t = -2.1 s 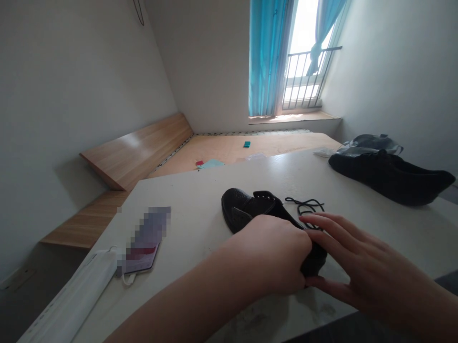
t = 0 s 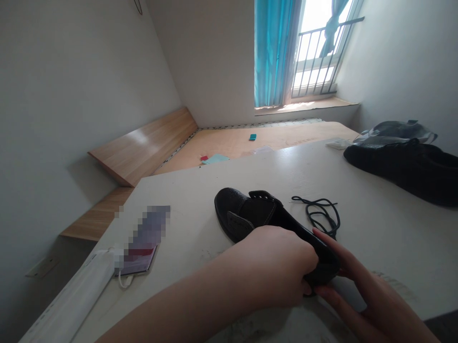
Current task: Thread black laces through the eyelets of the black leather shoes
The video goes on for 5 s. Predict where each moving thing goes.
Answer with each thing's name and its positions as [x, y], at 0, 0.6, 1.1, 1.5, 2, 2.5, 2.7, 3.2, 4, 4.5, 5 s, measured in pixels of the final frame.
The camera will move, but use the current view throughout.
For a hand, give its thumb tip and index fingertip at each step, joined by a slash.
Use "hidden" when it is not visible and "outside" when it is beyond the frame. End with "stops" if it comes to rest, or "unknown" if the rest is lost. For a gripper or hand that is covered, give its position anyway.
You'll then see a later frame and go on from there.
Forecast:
black leather shoe: [272, 218] [271, 213] [268, 263] [271, 266] [260, 255] [260, 255] [260, 255] [260, 255] [261, 260] stops
black shoelace: [321, 213] [321, 213] [316, 212] [277, 165] [266, 155] [235, 167] [221, 146] [239, 163] [254, 191] stops
left hand: [311, 290]/[297, 282] [298, 291]/[285, 289] [243, 238]/[259, 213] [261, 262]/[258, 268] [256, 197]/[264, 189] [160, 127]/[157, 125] [131, 134]/[130, 132] [128, 137]/[124, 130] [256, 211]/[262, 209] stops
right hand: [322, 278]/[318, 233] [311, 300]/[306, 249] [319, 226]/[321, 215] [283, 155]/[279, 163] [266, 157]/[263, 152] [279, 153]/[273, 156] [303, 146]/[316, 150] [331, 144]/[330, 140] [265, 200]/[271, 208] [265, 201]/[269, 208] [277, 211]/[280, 216]

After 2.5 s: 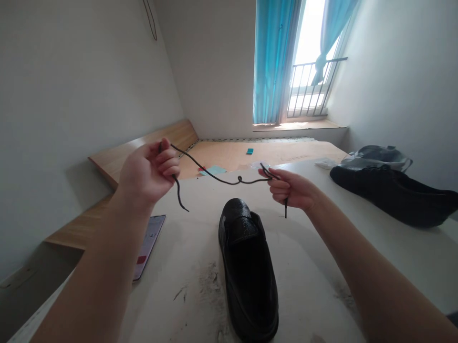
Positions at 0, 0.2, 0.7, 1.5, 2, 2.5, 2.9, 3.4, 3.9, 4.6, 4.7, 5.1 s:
black shoelace: [229, 182] [218, 163] [233, 178] [245, 204] [245, 204] [244, 204] [243, 204] [250, 204] [236, 198] [221, 218] [219, 221] [215, 209]
left hand: [167, 145]/[165, 145] [141, 149]/[140, 147] [137, 151]/[135, 146] [246, 223]/[252, 221] [244, 224]/[252, 222] [246, 223]/[252, 222] [252, 220]/[249, 222] [236, 176]/[233, 188] [213, 167]/[213, 181] [225, 205]/[223, 221] [219, 208]/[216, 224] [221, 220]/[218, 232]
right hand: [269, 171]/[263, 174] [291, 165]/[301, 170] [316, 165]/[314, 161] [255, 213]/[261, 221] [255, 214]/[259, 221] [265, 224]/[268, 229] [258, 224]/[266, 224] [247, 183]/[250, 199] [224, 203]/[238, 211] [226, 207]/[230, 214] [228, 212]/[230, 217] [237, 222]/[229, 221]

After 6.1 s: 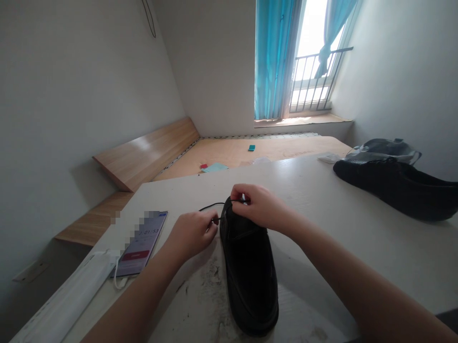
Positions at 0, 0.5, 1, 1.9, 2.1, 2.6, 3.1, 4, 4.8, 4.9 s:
black shoelace: [213, 206] [212, 197] [233, 164] [261, 208] [260, 205] [255, 198] [255, 199] [271, 197] [281, 219] [276, 213]
left hand: [212, 223]/[214, 226] [202, 208]/[211, 195] [228, 152]/[234, 145] [241, 184]/[242, 180] [242, 180]/[245, 179] [245, 181]/[240, 187] [243, 176]/[239, 180] unknown
right hand: [234, 205]/[236, 205] [242, 185]/[248, 187] [245, 176]/[248, 180] [235, 180]/[241, 190] [238, 178]/[247, 191] [243, 180]/[241, 197] [242, 184]/[242, 197] [274, 141]/[277, 160] [318, 217]/[315, 246] [309, 196]/[307, 229]

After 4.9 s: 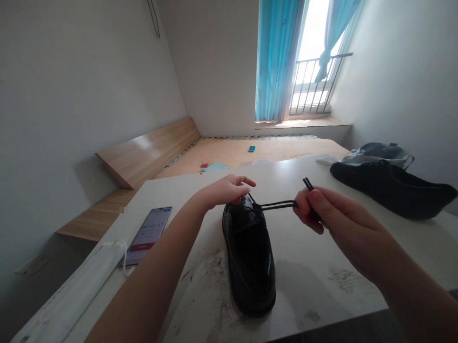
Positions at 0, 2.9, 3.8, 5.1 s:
black shoelace: [276, 205] hidden [255, 160] [239, 208]
left hand: [249, 192]/[256, 188] [250, 214]/[249, 209] [254, 159]/[257, 175] [230, 203]/[221, 221]

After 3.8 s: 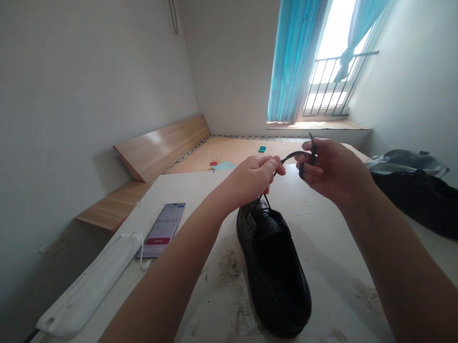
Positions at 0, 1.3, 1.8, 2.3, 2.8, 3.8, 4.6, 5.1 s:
black leather shoe: [273, 261] [273, 261] [273, 261] [274, 260] [277, 259] [281, 260] [281, 262] [281, 266]
black shoelace: [283, 162] [259, 212] [256, 211] [256, 211] [263, 209] [267, 208] [279, 212] [249, 221]
left hand: [284, 161]/[285, 178] [251, 205]/[240, 223] [239, 211]/[228, 225] [239, 213]/[230, 224] [244, 217]/[238, 226] [245, 216]/[243, 224] [255, 224]/[243, 234] [248, 224]/[241, 234]
right hand: [309, 143]/[309, 149] [283, 223]/[294, 227] [284, 218]/[287, 224] [278, 213]/[268, 214] [289, 216]/[277, 219] [284, 215]/[286, 219] [298, 188]/[297, 195] [259, 222]/[260, 228]

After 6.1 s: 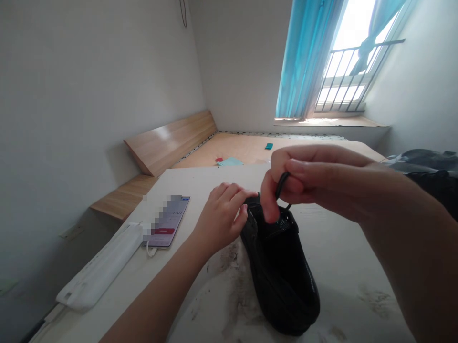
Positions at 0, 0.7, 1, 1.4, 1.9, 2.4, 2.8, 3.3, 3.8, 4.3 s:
black shoelace: [281, 189] [286, 197] [289, 194] [295, 174] [283, 170] [276, 169] [288, 172] [284, 175] [275, 173] [267, 163]
left hand: [243, 207]/[254, 198] [279, 202]/[280, 203] [284, 197]/[284, 200] [263, 158]/[272, 171] [279, 136]/[282, 125] [263, 121]/[261, 131] [270, 132]/[270, 139] [274, 124]/[272, 144] [270, 118]/[269, 134] [255, 102]/[271, 118]
right hand: [276, 161]/[294, 198] [266, 135]/[284, 183] [263, 132]/[299, 178] [290, 82]/[327, 134] [268, 122]/[278, 147] [271, 138]/[265, 138] [285, 123]/[299, 105] [263, 126]/[275, 123] [267, 107]/[270, 146] [260, 147]/[256, 172]

